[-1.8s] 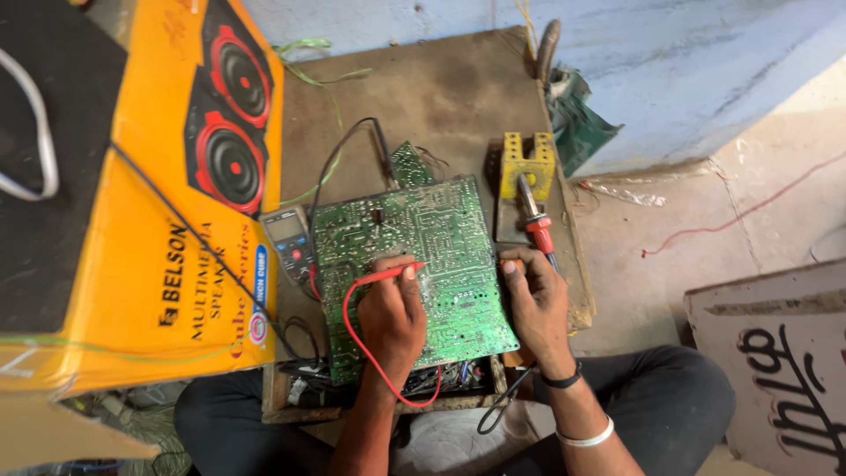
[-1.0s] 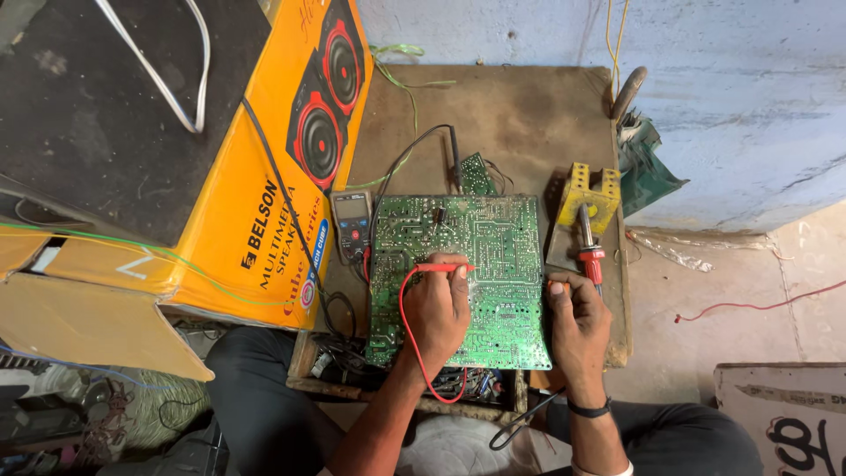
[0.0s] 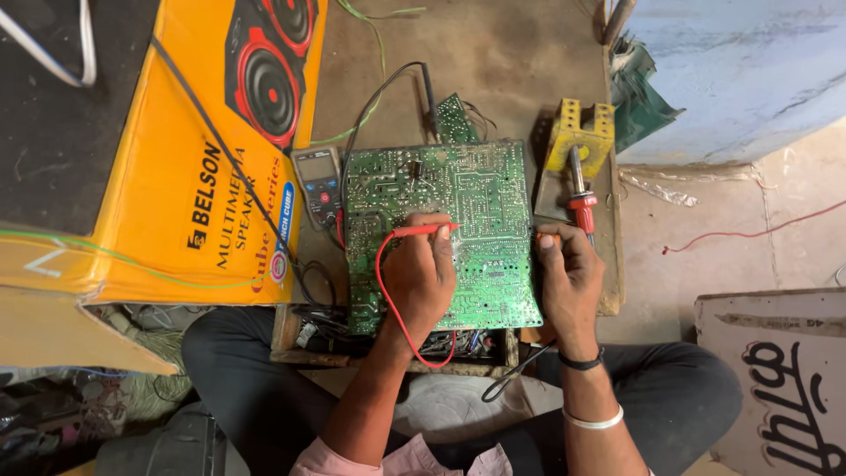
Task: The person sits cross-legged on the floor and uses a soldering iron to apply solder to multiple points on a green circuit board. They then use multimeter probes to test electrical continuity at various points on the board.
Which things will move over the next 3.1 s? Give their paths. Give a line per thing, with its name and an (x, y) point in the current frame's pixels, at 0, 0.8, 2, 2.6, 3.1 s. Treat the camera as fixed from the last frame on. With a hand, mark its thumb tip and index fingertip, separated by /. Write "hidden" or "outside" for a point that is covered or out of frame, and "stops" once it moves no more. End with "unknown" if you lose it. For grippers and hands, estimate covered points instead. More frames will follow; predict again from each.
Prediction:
right hand: (546, 239)/(542, 235) (562, 248)/(553, 244) (555, 244)/(550, 241) stops

